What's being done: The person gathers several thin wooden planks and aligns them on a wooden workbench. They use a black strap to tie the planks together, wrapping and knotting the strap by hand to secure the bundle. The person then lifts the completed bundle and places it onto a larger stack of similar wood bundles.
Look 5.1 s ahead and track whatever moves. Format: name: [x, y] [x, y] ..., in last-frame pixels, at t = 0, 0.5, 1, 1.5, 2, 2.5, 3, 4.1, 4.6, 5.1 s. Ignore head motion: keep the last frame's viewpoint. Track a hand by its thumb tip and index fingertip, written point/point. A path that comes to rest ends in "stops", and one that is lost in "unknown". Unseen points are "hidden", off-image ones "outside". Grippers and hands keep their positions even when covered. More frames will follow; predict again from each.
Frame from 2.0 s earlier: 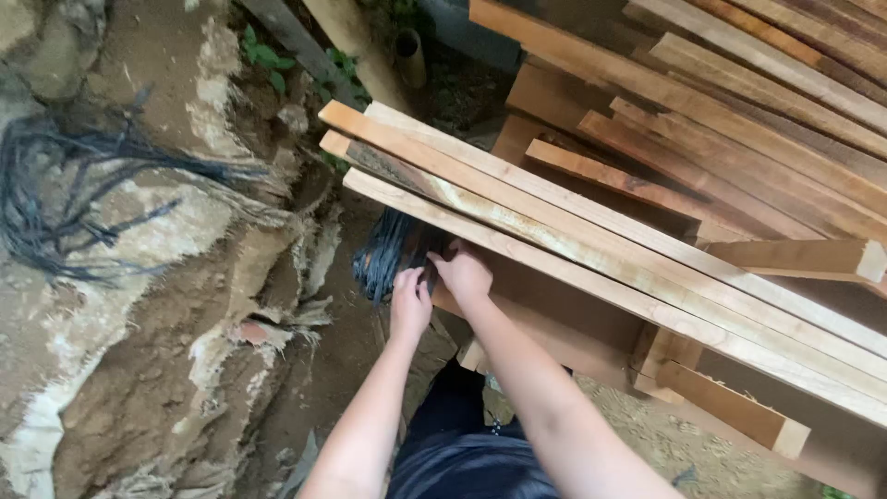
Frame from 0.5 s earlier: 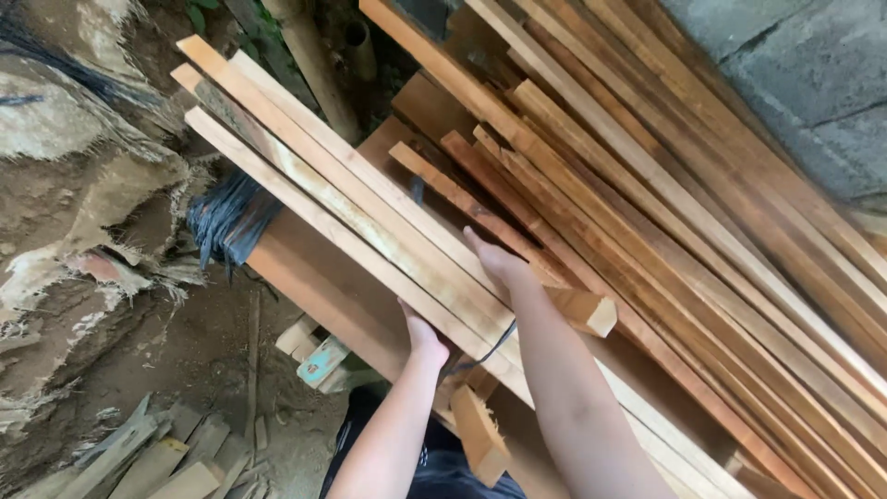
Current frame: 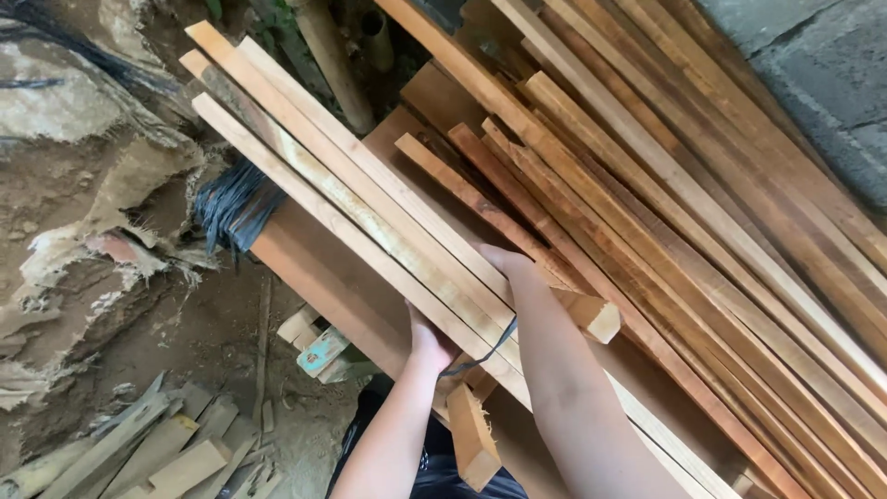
black plastic strap: [496, 347] [503, 336] [488, 380] [518, 360] [502, 280] [500, 281] [506, 286] [492, 288] [485, 284] [506, 279]
left hand: [401, 290]/[434, 286] [420, 313]/[425, 321] [391, 343]/[406, 335] [404, 337]/[418, 332] [479, 323]/[470, 328] [525, 273]/[515, 276] [515, 265]/[516, 261] [510, 283]/[507, 277] [501, 272]/[495, 267] [516, 256]/[523, 263]
right hand: [470, 234]/[486, 250] [492, 222]/[492, 225] [522, 334]/[528, 306] [514, 293]/[504, 279] [504, 273]/[501, 270] [500, 287]/[493, 289] [517, 270]/[504, 287] [515, 283]/[511, 267] [499, 290]/[501, 277] [528, 266]/[519, 261]

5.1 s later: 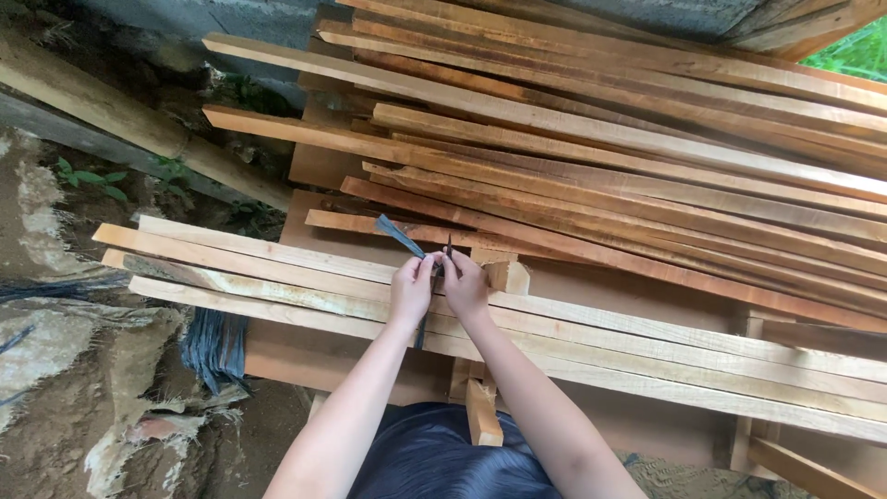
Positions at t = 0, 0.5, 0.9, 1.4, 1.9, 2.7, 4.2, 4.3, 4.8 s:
black plastic strap: [434, 279] [432, 284] [446, 288] [432, 297] [430, 302] [431, 284] [439, 294] [439, 293] [430, 286]
left hand: [430, 257]/[441, 257] [437, 296]/[439, 309] [449, 308]/[438, 321] [452, 316]/[425, 276] [424, 292]/[431, 280] [421, 277]/[430, 296] [433, 292]/[431, 306] [434, 290]/[429, 307] [435, 243]/[438, 265]
right hand: [444, 259]/[436, 258] [440, 256]/[448, 259] [440, 261]/[441, 272] [442, 255]/[447, 270] [441, 251]/[444, 266] [436, 246]/[441, 260] [426, 268]/[431, 273] [431, 266]/[434, 273] [435, 261]/[432, 269]

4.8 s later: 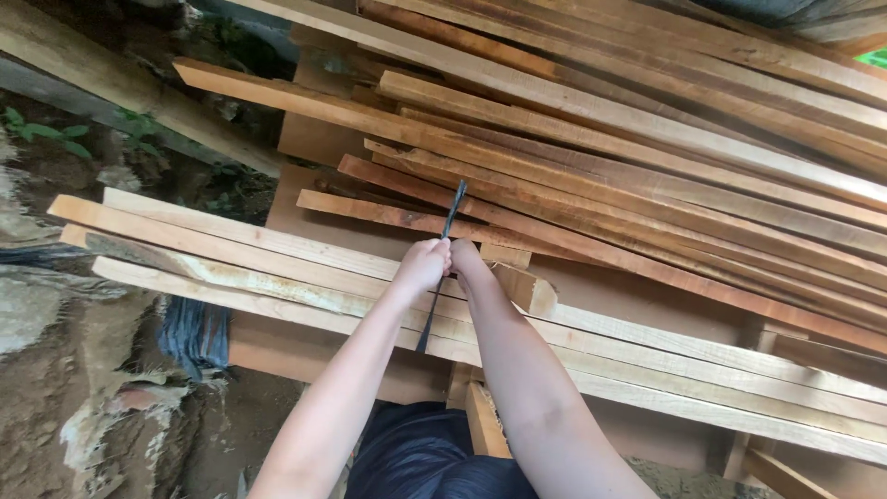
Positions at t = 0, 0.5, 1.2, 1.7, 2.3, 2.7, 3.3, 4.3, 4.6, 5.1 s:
left hand: [448, 243]/[451, 267] [455, 298]/[451, 316] [456, 303]/[449, 324] [460, 298]/[451, 322] [459, 301]/[451, 323] [457, 302]/[451, 323] [456, 302]/[455, 321] [434, 239]/[436, 247] [441, 266]/[448, 251] [435, 273]/[431, 268]
right hand: [442, 256]/[438, 264] [433, 260]/[433, 261] [444, 266]/[444, 284] [442, 256]/[437, 270] [436, 280]/[443, 279] [441, 270]/[446, 279] [442, 255]/[436, 265] [431, 259]/[437, 277] [442, 259]/[439, 273] [438, 260]/[437, 270]

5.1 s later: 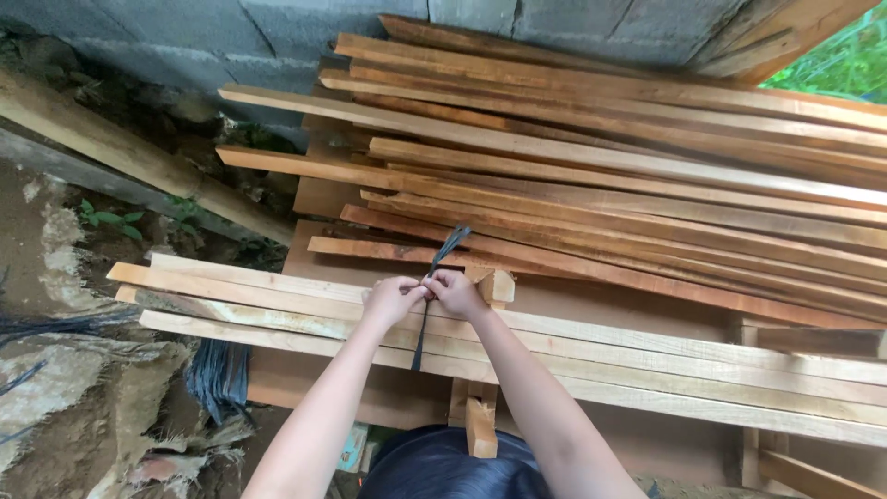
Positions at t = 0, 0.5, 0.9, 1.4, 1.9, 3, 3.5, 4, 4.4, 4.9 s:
bundle of pale wooden planks: [507, 349] [507, 349] [507, 349] [507, 349] [507, 349] [507, 349] [507, 349] [501, 346] [498, 347] [490, 343]
black plastic strap: [427, 295] [423, 294] [424, 298] [420, 304] [424, 309] [429, 298] [430, 298] [414, 316] stops
left hand: [423, 291]/[420, 288] [422, 291]/[422, 293] [421, 292]/[422, 292] [417, 289]/[417, 289] [406, 282]/[406, 282] [433, 286]/[428, 287] [433, 286]/[429, 288] [385, 346]/[349, 370] [379, 313]/[385, 338] [382, 319]/[382, 353]
right hand: [426, 281]/[426, 290] [429, 292]/[422, 285] [428, 294]/[431, 300] [432, 291]/[437, 293] [432, 321]/[442, 329] [436, 254]/[428, 259] [436, 245]/[430, 255] [396, 311]/[435, 311] [381, 317]/[421, 304] [389, 305]/[421, 296]

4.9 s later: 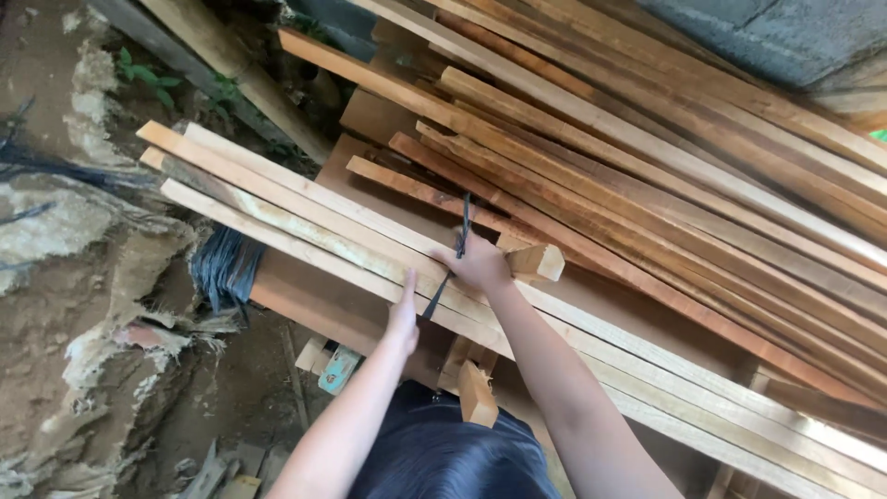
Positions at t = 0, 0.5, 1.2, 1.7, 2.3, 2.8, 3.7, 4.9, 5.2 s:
black plastic strap: hidden hidden hidden [253, 268] [294, 292] [351, 274] [508, 317] [683, 408] [697, 414]
left hand: [419, 264]/[402, 298] [423, 300]/[396, 266] [406, 310]/[394, 275] [272, 272]/[271, 262] [286, 318]/[292, 312] [372, 297]/[360, 278] [419, 328]/[419, 282] [669, 421]/[653, 365] [659, 418]/[654, 367]
right hand: [429, 252]/[459, 255] [428, 294]/[435, 253] [434, 261]/[442, 244] [243, 284]/[253, 274] [295, 264]/[290, 272] [353, 275]/[375, 270] [520, 362]/[528, 358] [678, 441]/[644, 442] [709, 435]/[660, 438]

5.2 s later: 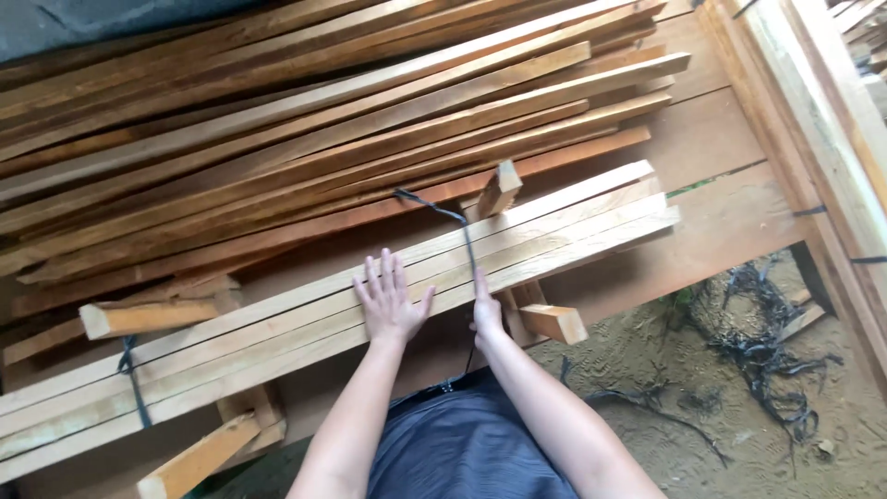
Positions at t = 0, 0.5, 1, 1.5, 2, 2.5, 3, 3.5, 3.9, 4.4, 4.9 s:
black plastic strap: [471, 256] [476, 252] [479, 251] [477, 288] [459, 294] [482, 368] [463, 332] [459, 333] [456, 333] hidden hidden
left hand: [432, 291]/[397, 259] [435, 292]/[398, 262] [433, 290]/[399, 260] [427, 293]/[394, 264] [428, 292]/[396, 264] [428, 289]/[395, 261] [430, 291]/[397, 262] [427, 291]/[396, 261] [417, 284]/[401, 259] [428, 248]/[411, 261] [428, 241]/[413, 259]
right hand: [476, 267]/[479, 295] [484, 243]/[477, 275] [486, 252]/[477, 282] [465, 305]/[465, 320] [462, 304]/[456, 316] [513, 384]/[513, 399] [463, 337]/[460, 335] [462, 338]/[456, 338] [463, 311]/[458, 306] [467, 299]/[469, 291] [463, 307]/[461, 306]

